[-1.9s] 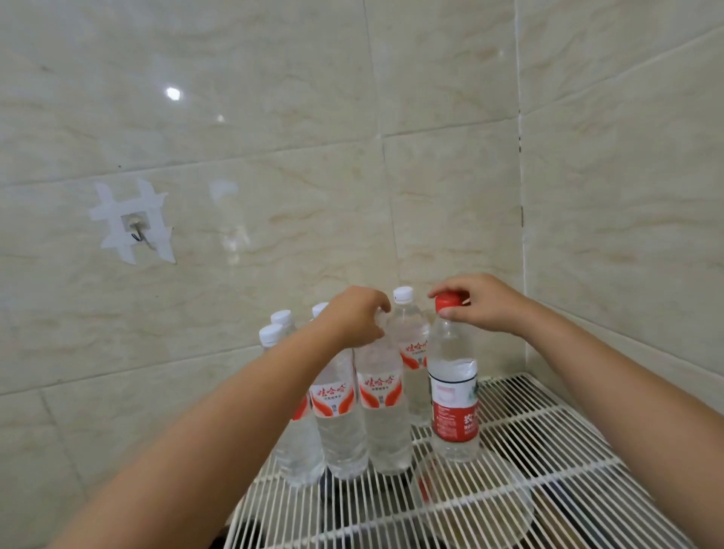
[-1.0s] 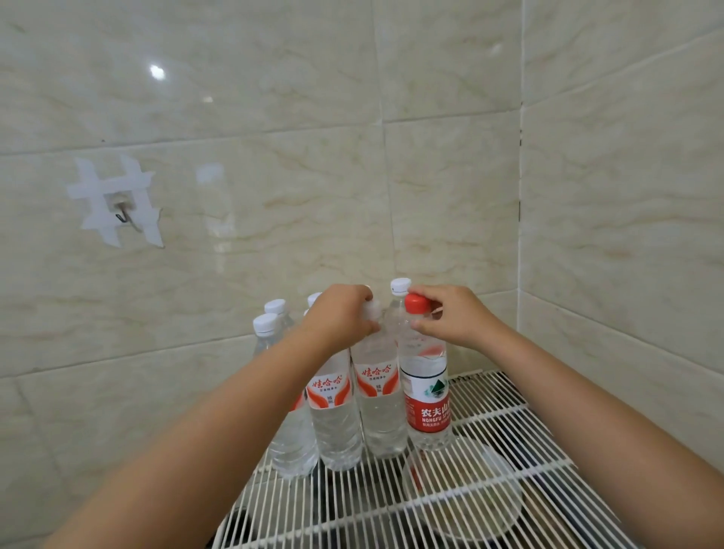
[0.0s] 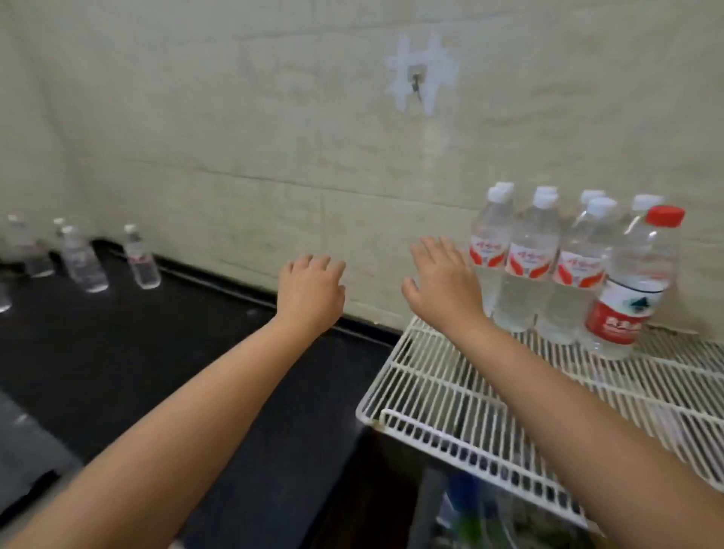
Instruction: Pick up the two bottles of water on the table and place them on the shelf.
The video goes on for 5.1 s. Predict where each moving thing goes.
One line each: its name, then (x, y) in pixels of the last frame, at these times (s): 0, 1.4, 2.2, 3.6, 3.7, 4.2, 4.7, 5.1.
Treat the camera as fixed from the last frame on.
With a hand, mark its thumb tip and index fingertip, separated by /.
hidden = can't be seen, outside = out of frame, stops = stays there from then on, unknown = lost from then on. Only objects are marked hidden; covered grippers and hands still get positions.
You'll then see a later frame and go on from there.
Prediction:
white-capped water bottle: hidden outside outside outside outside (72, 315) (417, 259) (474, 260)
white-capped water bottle: hidden outside outside outside outside (8, 387) (466, 268) (520, 263)
left hand: (342, 280)/(341, 258) outside outside outside outside (99, 224)/(156, 203) (464, 182)/(463, 162) (500, 197)/(497, 181)
right hand: (406, 275)/(415, 253) outside outside outside outside (79, 231)/(138, 216) (485, 174)/(519, 171) (538, 185)/(540, 197)

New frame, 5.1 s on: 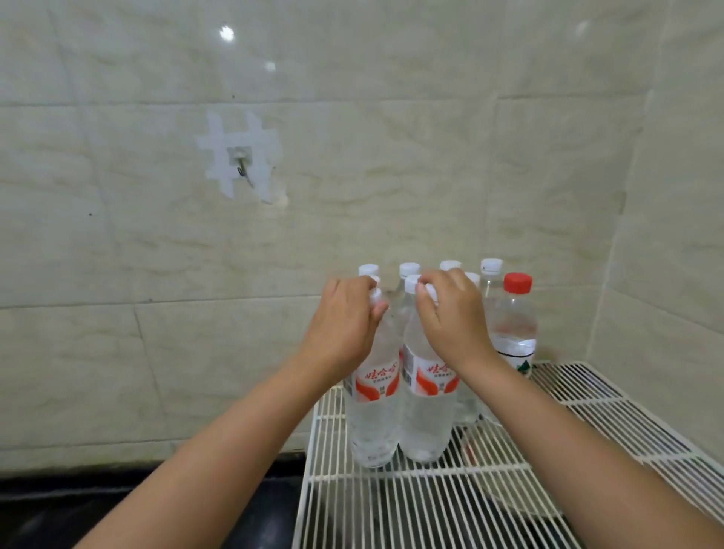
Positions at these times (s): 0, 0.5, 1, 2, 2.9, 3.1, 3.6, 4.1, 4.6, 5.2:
left hand: (380, 294)/(368, 272) (384, 304)/(373, 285) (347, 329)/(345, 312) unknown
right hand: (420, 280)/(417, 282) (410, 293)/(411, 302) (401, 317)/(410, 300) outside unknown

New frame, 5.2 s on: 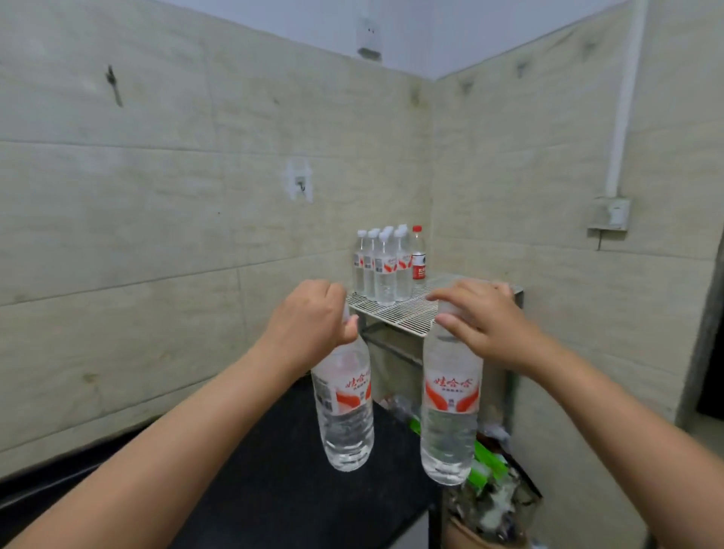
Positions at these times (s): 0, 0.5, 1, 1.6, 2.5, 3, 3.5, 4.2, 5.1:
white-capped water bottle: (343, 393) (417, 267) (439, 251) (418, 261) stops
white-capped water bottle: (451, 394) (467, 265) (454, 251) (432, 258) stops
left hand: (347, 319)/(325, 321) (420, 223)/(406, 228) (440, 230)/(432, 229) (419, 232)/(409, 230) (410, 235)/(401, 232) (341, 352)/(326, 326) outside outside outside
right hand: (431, 310)/(416, 289) (461, 219)/(452, 210) (448, 220)/(441, 216) (431, 231)/(420, 232) (427, 233)/(421, 232) (362, 304)/(350, 303) outside outside outside

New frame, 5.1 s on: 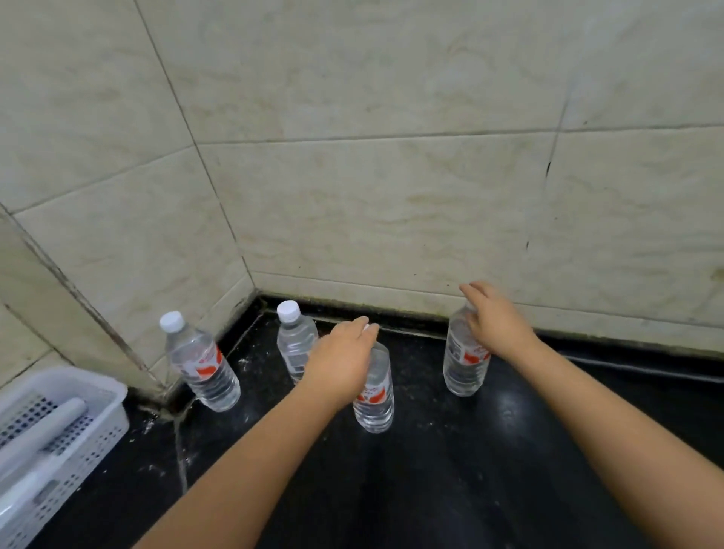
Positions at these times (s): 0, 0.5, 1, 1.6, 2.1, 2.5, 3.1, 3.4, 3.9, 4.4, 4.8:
white-capped water bottle: (373, 385) (368, 401) (480, 492) hidden hidden hidden hidden hidden hidden hidden hidden
white-capped water bottle: (466, 349) (488, 398) outside hidden hidden hidden hidden hidden hidden hidden hidden
left hand: (368, 351)/(374, 315) (348, 370)/(359, 353) (520, 464)/(549, 454) unknown
right hand: (465, 312)/(461, 282) (502, 380)/(498, 359) outside unknown

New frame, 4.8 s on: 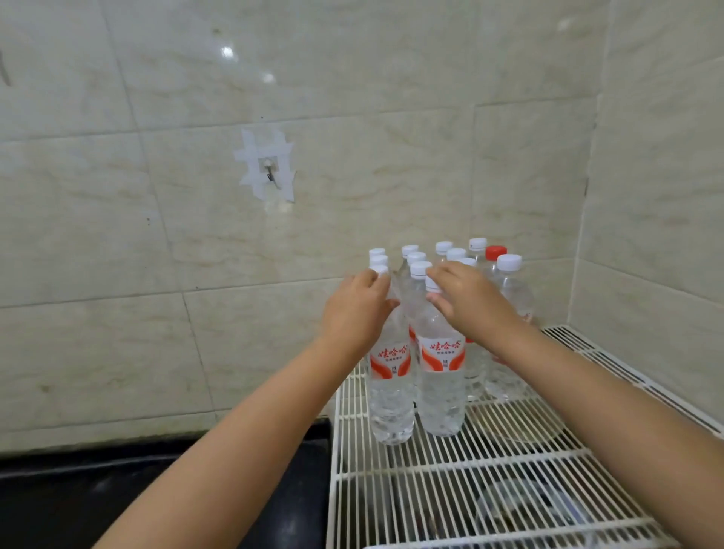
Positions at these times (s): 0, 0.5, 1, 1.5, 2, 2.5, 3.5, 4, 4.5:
left hand: (393, 290)/(379, 268) (395, 310)/(387, 305) (397, 386)/(382, 325) (407, 377)/(391, 330) (329, 475)/(337, 431) outside outside outside outside
right hand: (429, 290)/(428, 268) (423, 305)/(426, 290) (426, 381)/(454, 319) (425, 382)/(457, 328) (393, 419)/(392, 400) outside outside outside outside

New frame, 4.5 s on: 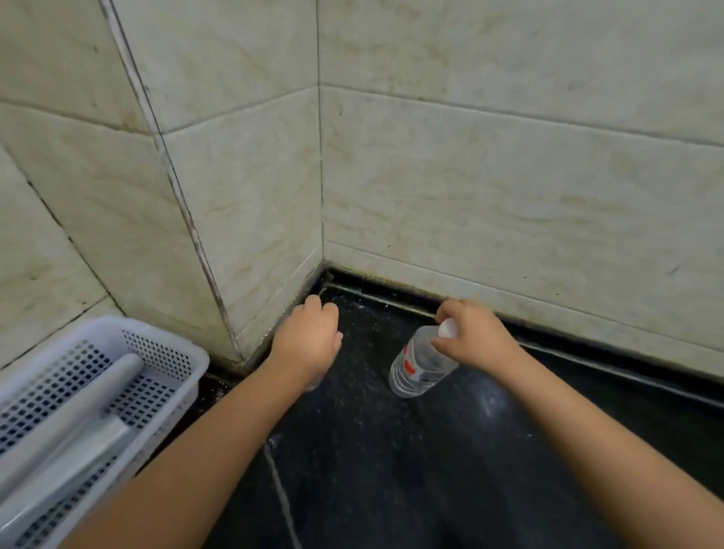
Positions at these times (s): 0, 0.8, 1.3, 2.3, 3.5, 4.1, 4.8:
white-capped water bottle: (305, 357) outside hidden hidden hidden hidden hidden

